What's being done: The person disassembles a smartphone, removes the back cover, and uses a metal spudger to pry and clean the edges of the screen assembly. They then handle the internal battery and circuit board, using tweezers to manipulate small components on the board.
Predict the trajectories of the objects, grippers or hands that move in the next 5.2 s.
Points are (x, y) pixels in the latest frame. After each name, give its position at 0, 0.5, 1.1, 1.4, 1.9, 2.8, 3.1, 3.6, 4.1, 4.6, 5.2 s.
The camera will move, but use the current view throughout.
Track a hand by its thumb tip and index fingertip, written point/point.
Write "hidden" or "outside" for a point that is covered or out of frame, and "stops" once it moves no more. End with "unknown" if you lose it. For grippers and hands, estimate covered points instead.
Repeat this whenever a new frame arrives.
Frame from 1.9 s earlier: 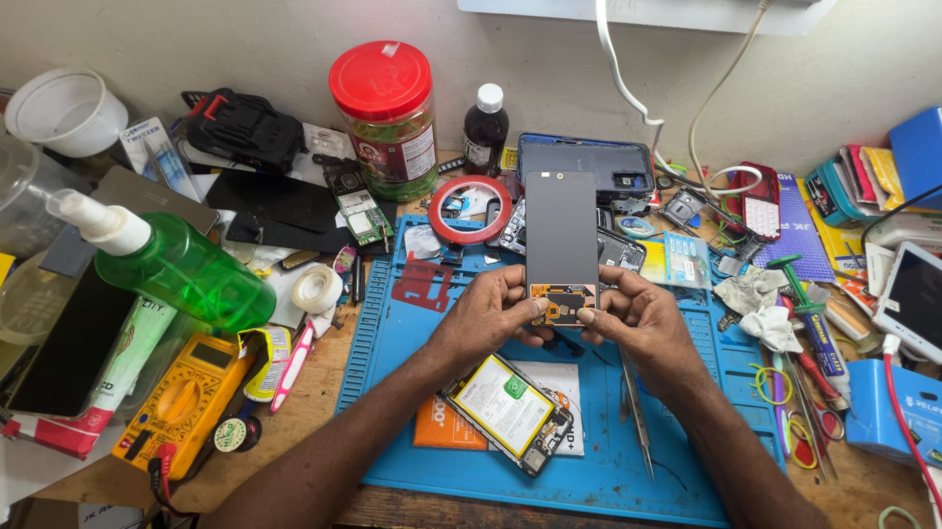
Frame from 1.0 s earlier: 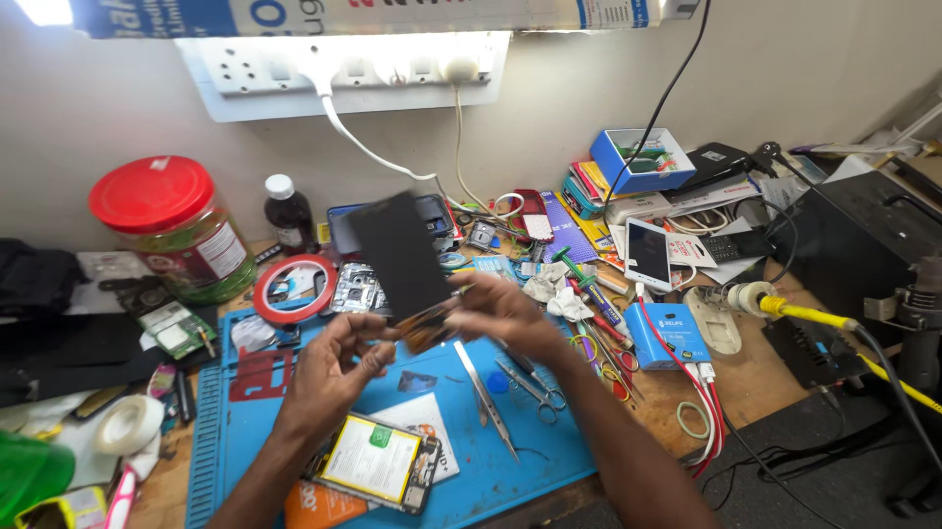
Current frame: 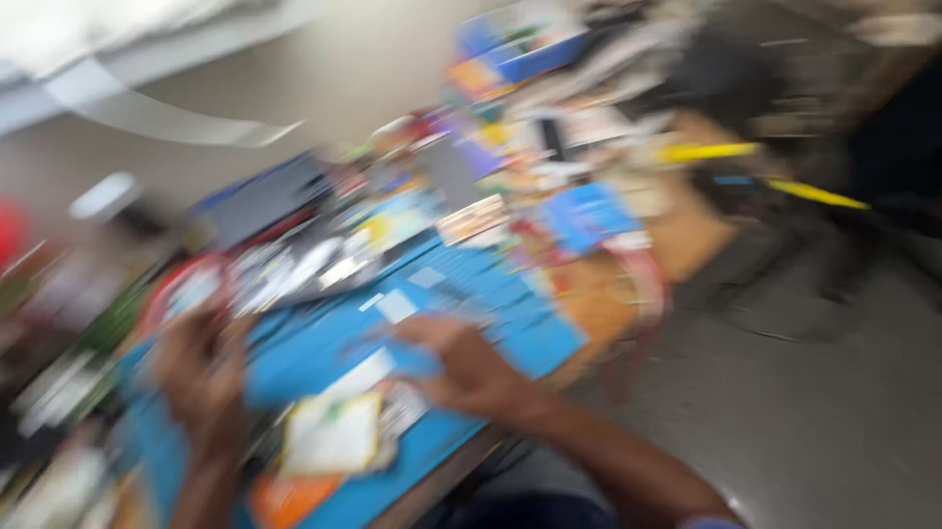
opened smartphone frame with battery: (336, 433) (336, 433) (336, 433) (305, 434) (327, 329) (330, 326) (357, 406) (315, 429) (315, 411) (277, 434) (300, 441)
left hand: (245, 322)/(222, 318) (202, 316)/(177, 307) (225, 312)/(202, 301) (212, 310)/(188, 297) (162, 336)/(222, 285) (152, 316)/(188, 291) (105, 311)/(140, 288) (157, 317)/(148, 298) (326, 458)/(316, 376) (202, 438)/(274, 379) (235, 442)/(283, 378)
right hand: (390, 388)/(364, 341) (362, 474)/(340, 367) (352, 495)/(321, 375) (353, 467)/(310, 369) (400, 343)/(344, 342) (398, 329)/(383, 315) (396, 346)/(380, 346) (398, 319)/(387, 302) (437, 379)/(428, 360) (345, 404)/(323, 372) (324, 437)/(300, 368)

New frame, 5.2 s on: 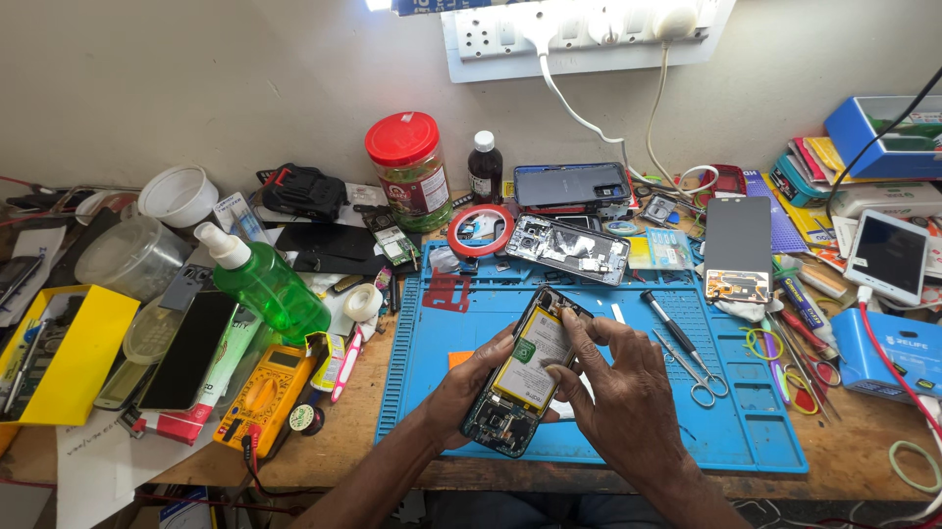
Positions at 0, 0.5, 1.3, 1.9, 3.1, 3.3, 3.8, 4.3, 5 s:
opened smartphone frame with battery: (527, 372) (530, 380) (530, 381) (507, 384) (515, 373) stops
crumpled white tissue: (742, 310) (742, 310) (742, 310) (742, 310) (659, 374) (620, 377) (596, 361) (594, 350) (584, 368)
left hand: (505, 337)/(547, 319) (515, 343)/(559, 329) (532, 435)/(552, 375) (480, 403)/(477, 357) (528, 413)/(542, 351) (530, 410)/(542, 361) (532, 415)/(540, 373) stops
right hand: (553, 380)/(570, 318) (540, 391)/(564, 319) (716, 380)/(716, 362) (861, 355)/(859, 340) (663, 387)/(671, 359) (632, 384)/(632, 362) (580, 354)/(588, 355) (582, 354)/(594, 356) (577, 365)/(592, 366)

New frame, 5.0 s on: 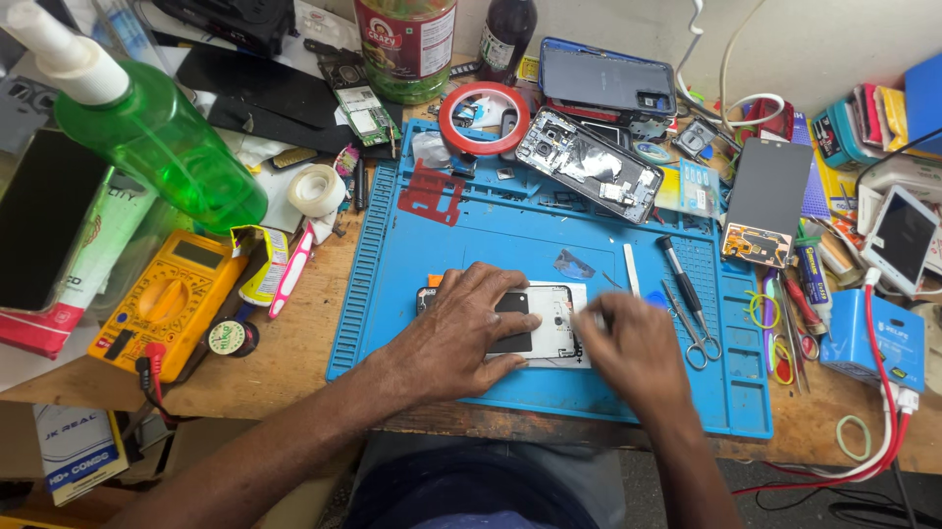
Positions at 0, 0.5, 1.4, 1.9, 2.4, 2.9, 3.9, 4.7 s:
opened smartphone frame with battery: (497, 320) (487, 318) (489, 320) (486, 323) (486, 321) (485, 318) (466, 360) (463, 332)
crumpled white tissue: (580, 319) (563, 305) (510, 284) (476, 264) (473, 265) (537, 329) (634, 404) (556, 345)
left hand: (520, 368)/(535, 323) (489, 358)/(523, 333) (488, 360)/(522, 337) (489, 365)/(520, 338) (486, 368)/(518, 337) (477, 354)/(492, 322) (471, 399)/(517, 341) (492, 382)/(526, 331)
right hand: (575, 316)/(587, 317) (552, 306)/(558, 299) (506, 286)/(512, 280) (469, 270)/(478, 264) (473, 266)/(481, 259) (545, 325)/(549, 313) (640, 398)/(638, 390) (553, 341)/(560, 343)

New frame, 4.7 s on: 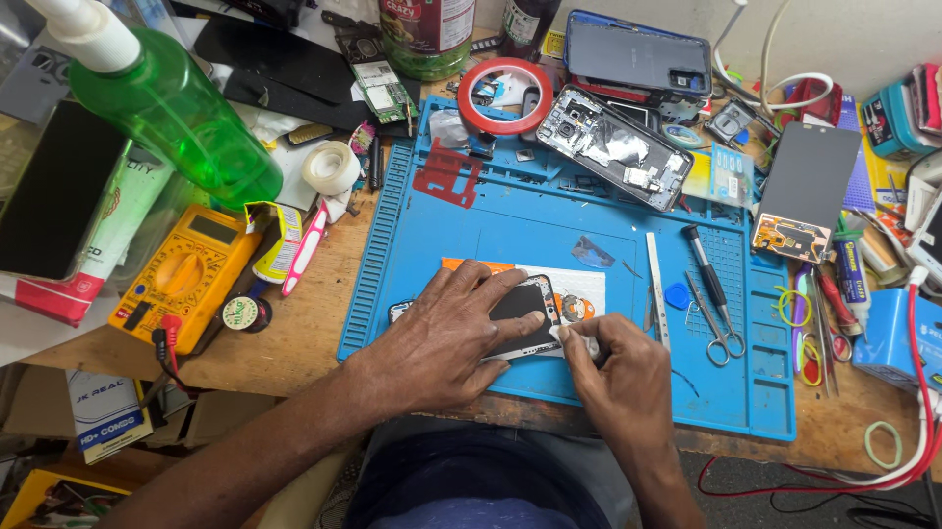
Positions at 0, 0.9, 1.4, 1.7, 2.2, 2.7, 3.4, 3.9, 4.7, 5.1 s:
crumpled white tissue: (571, 338) (573, 293) (580, 259) (574, 331) (566, 324) (565, 319) (564, 309) (566, 291) (566, 281) (537, 285)
left hand: (505, 374)/(541, 322) (499, 366)/(533, 322) (498, 367)/(535, 322) (497, 367)/(534, 320) (495, 367)/(532, 319) (492, 361)/(527, 318) (490, 361)/(527, 320) (490, 362)/(526, 322) (478, 364)/(522, 327) (473, 358)/(519, 329)
right hand: (568, 333)/(575, 335) (554, 291)/(568, 294) (584, 260)/(588, 256) (579, 329)/(585, 321) (565, 326)/(574, 321) (557, 310)/(569, 307) (552, 303)/(566, 301) (552, 288)/(564, 286) (567, 282)/(569, 276) (545, 289)/(541, 283)

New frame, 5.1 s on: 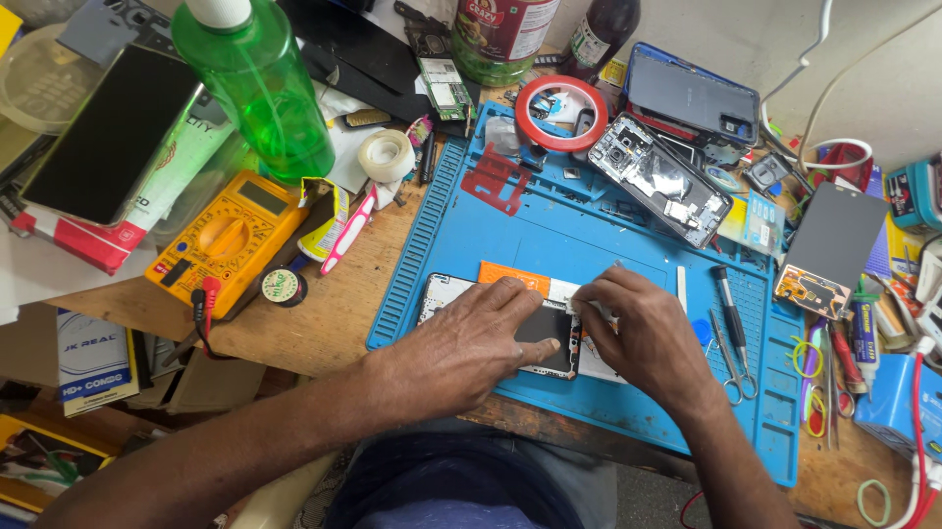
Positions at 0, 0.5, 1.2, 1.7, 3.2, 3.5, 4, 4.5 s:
opened smartphone frame with battery: (499, 325) (503, 318) (506, 316) (509, 329) (514, 323) (515, 324) (516, 320) (530, 334)
crumpled white tissue: (575, 306) (605, 322) (573, 311) (502, 263) (587, 328) (633, 338) (611, 326) (693, 369)
left hand: (505, 368)/(555, 346) (503, 379)/(544, 348) (503, 374)/(544, 352) (510, 382)/(546, 362) (508, 402)/(552, 361) (507, 390)/(551, 359) (508, 386)/(557, 355) (543, 388)/(585, 339)
right hand: (583, 310)/(579, 304) (611, 326)/(609, 318) (570, 315)/(570, 310) (494, 265)/(493, 255) (593, 326)/(593, 317) (639, 341)/(640, 334) (620, 328)/(622, 323) (805, 371)/(812, 354)

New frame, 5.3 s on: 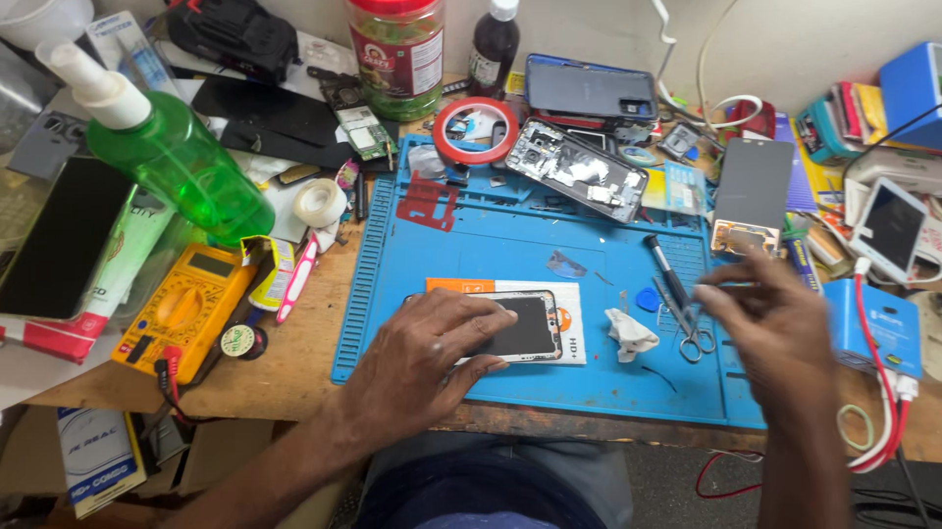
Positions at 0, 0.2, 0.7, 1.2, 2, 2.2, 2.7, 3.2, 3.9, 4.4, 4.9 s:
opened smartphone frame with battery: (484, 326) (479, 322) (479, 322) (472, 323) (471, 323) (472, 324) (472, 324) (474, 324) (470, 332) (471, 327) (465, 317)
metal tweezers: (735, 323) (775, 340) (701, 371) (610, 355) (599, 355) (599, 355) (593, 351) (590, 350) (564, 361) (502, 386) (496, 377)
left hand: (498, 369)/(512, 315) (540, 388)/(556, 335) (515, 380)/(519, 319) (504, 366)/(518, 314) (503, 366)/(513, 319) (502, 365)/(515, 318) (503, 365)/(514, 318) (507, 366)/(518, 314) (453, 395)/(423, 296) (452, 392)/(420, 294) (455, 398)/(391, 293)
right hand: (697, 295)/(722, 241) (704, 351)/(728, 313) (630, 353)/(633, 332) (565, 330)/(574, 306) (558, 331)/(565, 306) (561, 330)/(568, 306) (556, 329)/(564, 303) (551, 325)/(560, 301) (525, 324)/(530, 299) (472, 341)/(471, 313) (455, 348)/(453, 321)

